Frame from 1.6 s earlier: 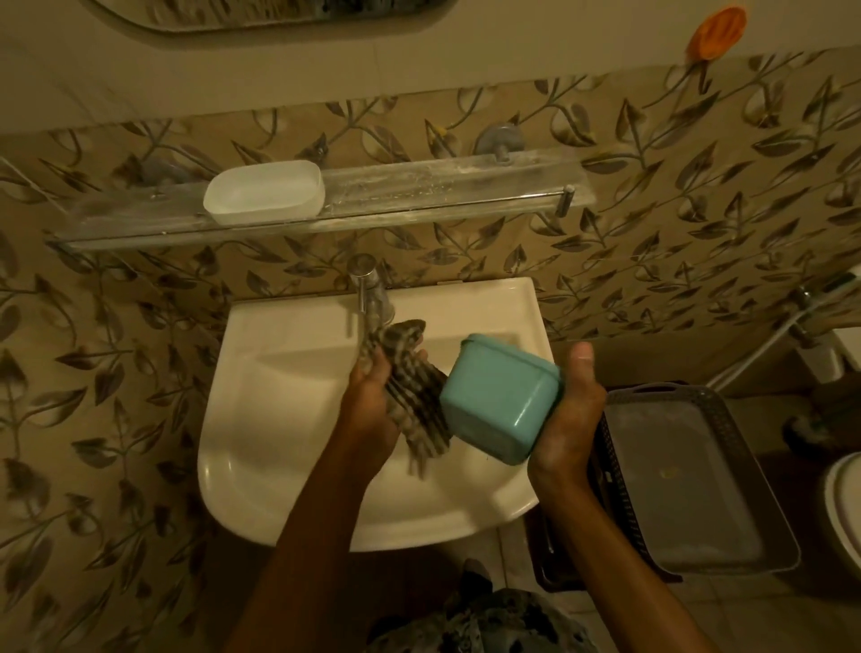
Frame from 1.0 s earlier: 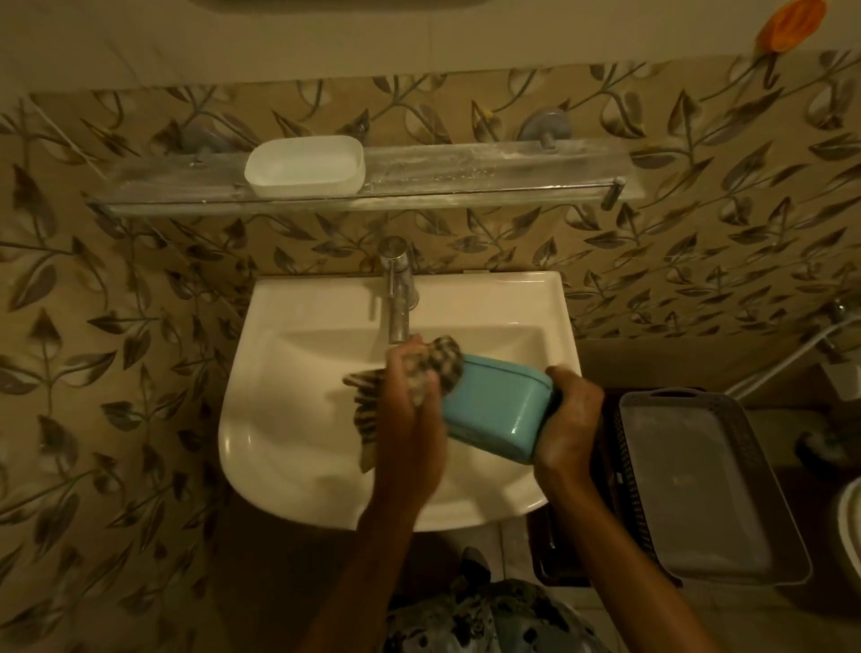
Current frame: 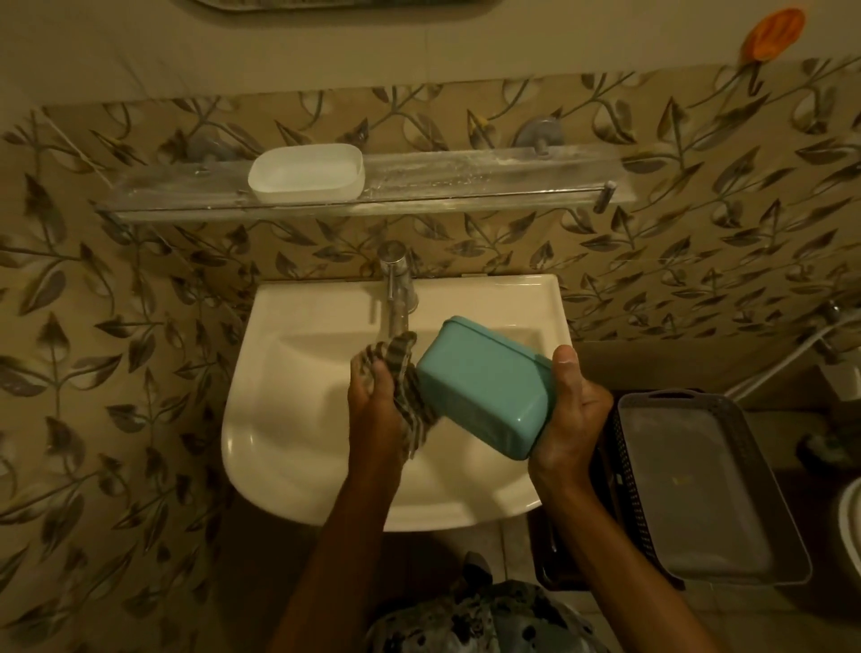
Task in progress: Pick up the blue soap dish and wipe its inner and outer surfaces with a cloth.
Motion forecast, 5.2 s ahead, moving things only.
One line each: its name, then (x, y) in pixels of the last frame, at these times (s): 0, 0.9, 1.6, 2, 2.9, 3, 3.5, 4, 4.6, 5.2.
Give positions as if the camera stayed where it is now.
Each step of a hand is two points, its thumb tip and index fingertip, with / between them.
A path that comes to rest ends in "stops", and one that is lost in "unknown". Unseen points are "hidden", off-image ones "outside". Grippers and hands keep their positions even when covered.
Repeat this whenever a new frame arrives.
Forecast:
blue plastic soap dish: (487, 385) hidden (483, 416) (492, 429) (492, 408) (503, 403) (495, 412) (510, 399) (521, 390) (537, 407)
checkered cloth: (402, 386) (447, 398) (442, 369) (457, 380) (471, 348) (484, 373) (478, 350) (481, 365) (473, 399) (509, 372)
left hand: (377, 361)/(382, 348) (510, 412)/(512, 368) (429, 354)/(428, 332) (461, 374)/(452, 332) (464, 361)/(473, 320) (472, 382)/(490, 345) (454, 363)/(474, 309) (457, 376)/(478, 326) (471, 364)/(480, 327) (501, 386)/(513, 330)
right hand: (560, 345)/(518, 386) (516, 382)/(494, 430) (538, 369)/(507, 419) (529, 376)/(507, 427) (526, 346)/(483, 360) (543, 344)/(497, 357) (534, 357)/(495, 370) (559, 355)/(514, 362) (580, 350)/(532, 350) (573, 362)/(535, 371)

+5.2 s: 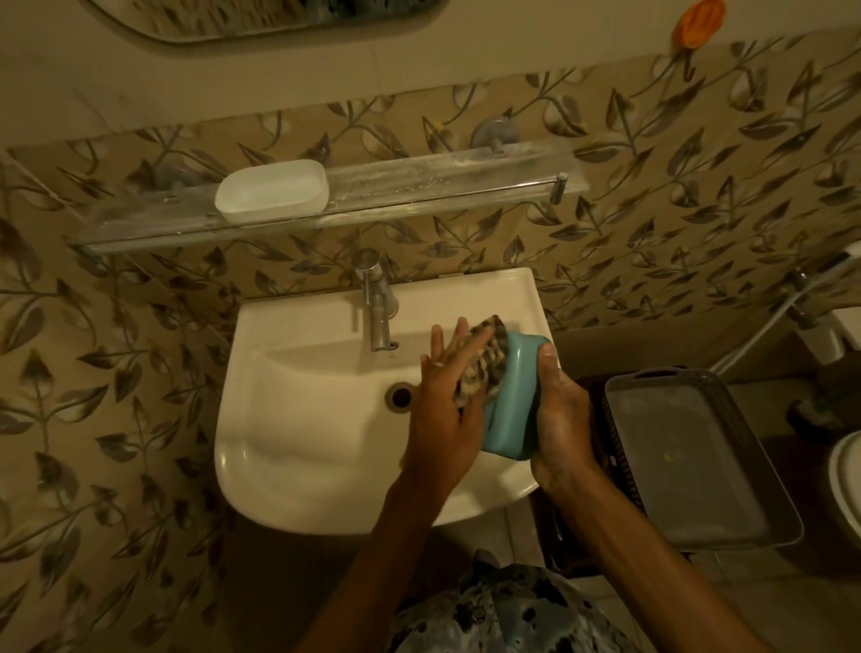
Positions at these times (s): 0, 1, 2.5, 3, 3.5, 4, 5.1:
blue plastic soap dish: (513, 394) (514, 375) (461, 413) (456, 420) (469, 419) (453, 420) (485, 412)
checkered cloth: (482, 364) (498, 403) (399, 491) (354, 374) (445, 421) (476, 423) (485, 405)
left hand: (475, 378)/(480, 322) (493, 418)/(499, 353) (420, 407)/(407, 387) (357, 361)/(325, 339) (478, 447)/(434, 393) (480, 431)/(484, 401) (491, 401)/(485, 389)
right hand: (541, 348)/(507, 360) (554, 341)/(512, 347) (513, 384)/(463, 384) (496, 403)/(480, 391) (486, 416)/(483, 388) (490, 404)/(481, 392) (509, 415)/(509, 387)

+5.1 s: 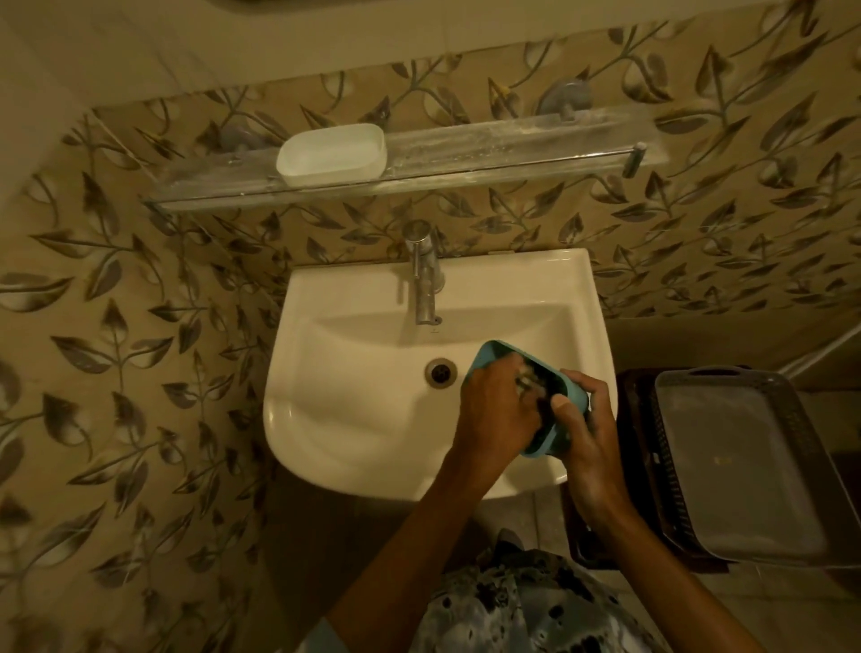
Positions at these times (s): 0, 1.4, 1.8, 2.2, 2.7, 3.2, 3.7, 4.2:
blue plastic soap dish: (530, 393) (515, 371) (517, 367) (507, 351) (511, 407) (511, 367) (521, 351) (514, 355)
checkered cloth: (530, 386) (502, 375) (531, 393) (526, 389) (507, 432) (506, 408) (513, 411) (493, 391)
left hand: (537, 383)/(531, 370) (475, 387)/(488, 356) (505, 413)/(524, 380) (542, 381)/(538, 357) (471, 443)/(520, 426) (516, 402)/(524, 378) (522, 402)/(525, 375) (499, 394)/(509, 368)
right hand: (557, 398)/(558, 370) (563, 344)/(544, 328) (567, 343)/(551, 331) (560, 343)/(557, 332) (542, 385)/(494, 390) (541, 360)/(496, 354) (550, 337)/(516, 328) (533, 342)/(511, 328)

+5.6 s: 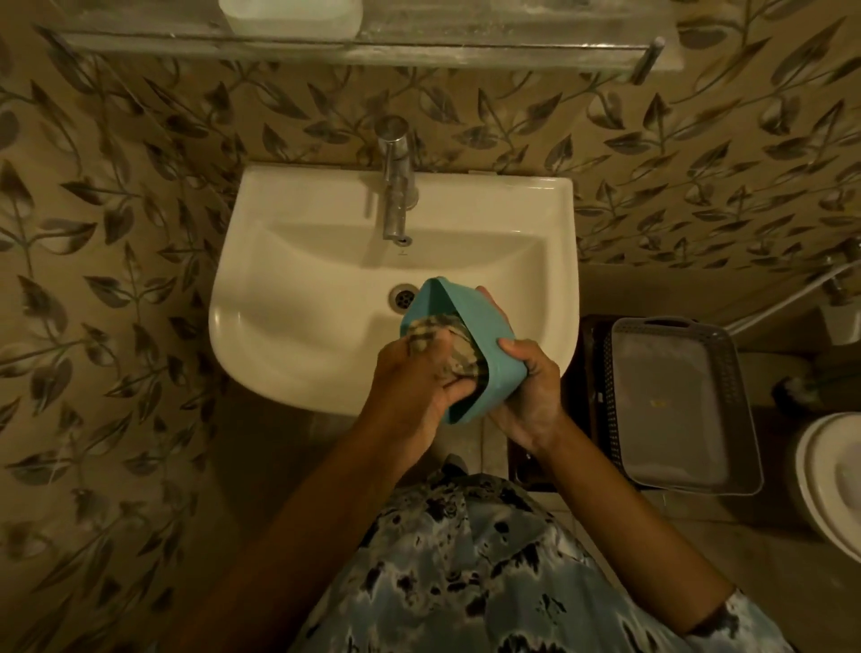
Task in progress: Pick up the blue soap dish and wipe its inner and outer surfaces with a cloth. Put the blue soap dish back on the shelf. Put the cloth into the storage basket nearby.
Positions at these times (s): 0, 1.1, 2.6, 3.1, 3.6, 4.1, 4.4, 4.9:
blue plastic soap dish: (468, 347) (461, 293) (494, 215) outside outside outside stops
checkered cloth: (445, 346) (448, 284) (347, 37) (347, 37) (347, 37) (347, 37) (347, 37) (327, 28)
left hand: (457, 330)/(466, 315) (451, 344)/(464, 292) (426, 227)/(417, 222) (402, 18)/outside outside (364, 11)/outside (343, 209)/(322, 203) (338, 151)/(330, 144)
right hand: (494, 339)/(463, 294) (485, 271)/(474, 240) (542, 218)/(541, 192) (478, 8)/outside outside (497, 18)/outside (513, 287)/(516, 267) (527, 349)/(531, 314)

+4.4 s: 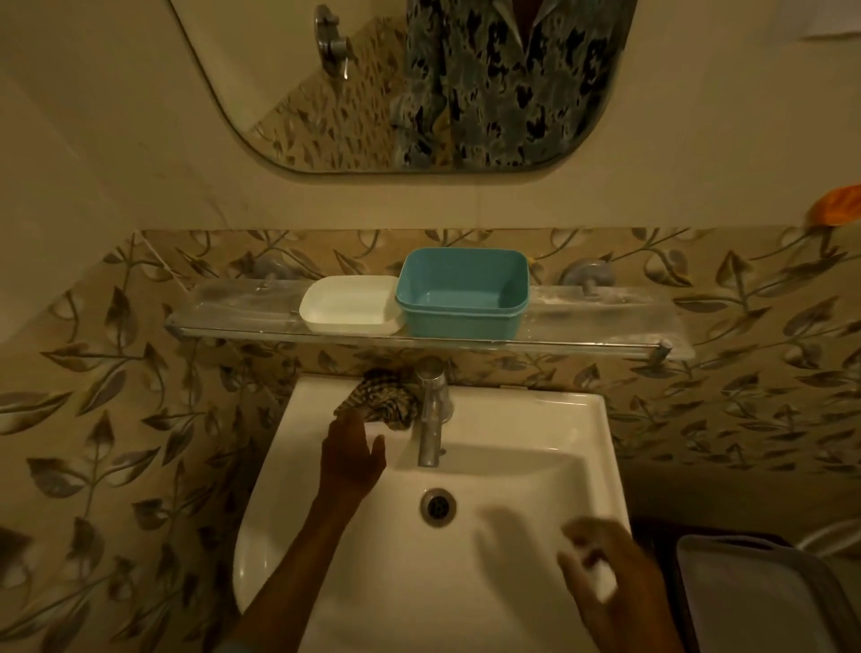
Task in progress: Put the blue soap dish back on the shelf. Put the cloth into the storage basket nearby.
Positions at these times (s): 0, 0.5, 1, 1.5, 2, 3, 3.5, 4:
checkered cloth: (381, 400) (388, 398) (368, 486) (357, 613) outside outside (826, 628) outside
left hand: (382, 436)/(363, 423) (382, 375)/(376, 365) (373, 404)/(362, 402) (321, 594)/(346, 518) (482, 626)/(501, 594) (840, 621)/(827, 632) outside outside
right hand: (558, 555)/(559, 539) (580, 626)/(581, 586) (341, 530)/(367, 442) (411, 552)/(402, 555) outside outside outside outside

